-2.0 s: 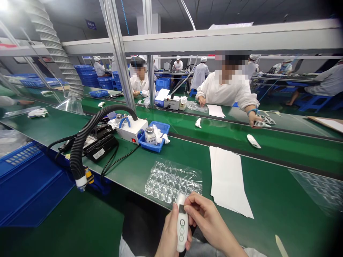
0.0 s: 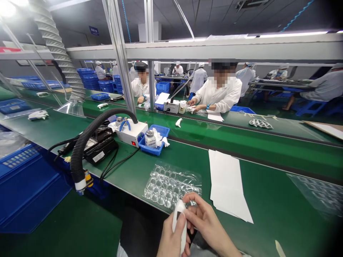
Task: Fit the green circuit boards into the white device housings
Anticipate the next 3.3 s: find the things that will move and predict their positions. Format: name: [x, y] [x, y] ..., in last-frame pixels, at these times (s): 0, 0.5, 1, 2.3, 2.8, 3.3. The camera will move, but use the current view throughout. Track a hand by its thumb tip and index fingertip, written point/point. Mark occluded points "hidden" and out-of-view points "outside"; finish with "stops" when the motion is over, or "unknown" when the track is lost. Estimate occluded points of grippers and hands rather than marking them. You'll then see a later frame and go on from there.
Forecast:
white thermometer with buttons: [180, 224] [193, 231] [200, 201] [215, 134] stops
right hand: [184, 208]/[184, 205] [184, 219]/[180, 219] [200, 193]/[195, 189] [238, 163]/[234, 160] [239, 165]/[235, 161] [239, 164]/[232, 159]

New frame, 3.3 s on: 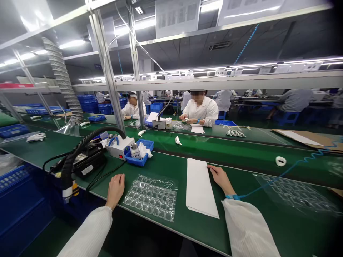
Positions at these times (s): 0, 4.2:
right hand: [212, 169]/[207, 166] outside

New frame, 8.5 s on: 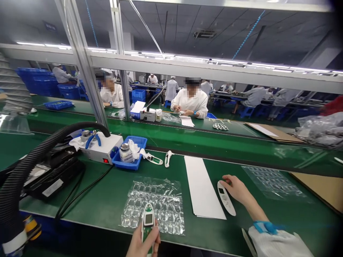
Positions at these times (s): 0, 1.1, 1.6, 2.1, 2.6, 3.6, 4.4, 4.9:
white housing with green circuit board: hidden [118, 220] [119, 221] [123, 224] [119, 229] outside outside outside
white front cover with display window: [226, 198] [125, 218] [120, 224] [126, 225] [118, 233] outside outside outside
small clear display lens: hidden hidden [152, 187] [136, 204] [133, 212] hidden hidden hidden
right hand: [220, 180]/[221, 181] [156, 187]/[157, 191] [152, 186]/[155, 191] [137, 203]/[140, 208] [132, 213]/[139, 213] [28, 251]/outside outside outside

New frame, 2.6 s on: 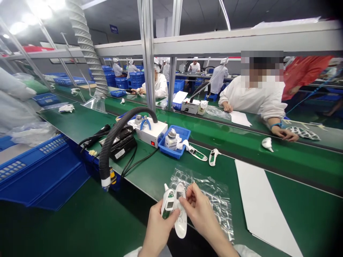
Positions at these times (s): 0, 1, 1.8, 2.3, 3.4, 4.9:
white housing with green circuit board: [168, 204] [79, 222] [85, 237] [89, 247] [175, 229] [302, 222]
white front cover with display window: [181, 211] [98, 208] [114, 224] [128, 234] [176, 223] [274, 229]
left hand: [179, 208]/[177, 209] [92, 201]/[107, 206] [98, 213]/[113, 214] [108, 220]/[120, 213] [174, 216]/[174, 206] [258, 214]/[248, 212]
right hand: [181, 197]/[187, 199] [111, 189]/[108, 205] [130, 205]/[121, 213] [146, 214]/[133, 217] [171, 235]/[164, 216] [258, 194]/[259, 199]

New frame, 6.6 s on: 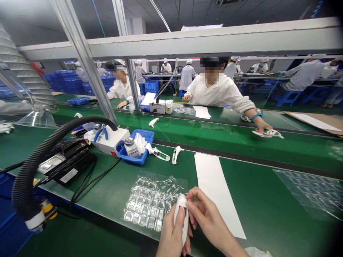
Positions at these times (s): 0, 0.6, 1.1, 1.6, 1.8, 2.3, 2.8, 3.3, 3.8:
white housing with green circuit board: [181, 218] [183, 157] [183, 130] stops
white front cover with display window: [185, 220] [176, 152] [142, 132] stops
white housing with green circuit board: [176, 154] [176, 154] [176, 155] [152, 199] [149, 210] [148, 220] [141, 215] [142, 216] [137, 216]
left hand: [183, 206]/[191, 218] [155, 192]/[158, 183] unknown
right hand: [186, 201]/[186, 202] [195, 151]/[193, 154] [176, 151]/[182, 150] [152, 207]/[159, 208] [152, 203]/[152, 204] [150, 231]/[142, 239] [161, 170]/[162, 170] [163, 173]/[162, 177] [167, 193]/[164, 193]

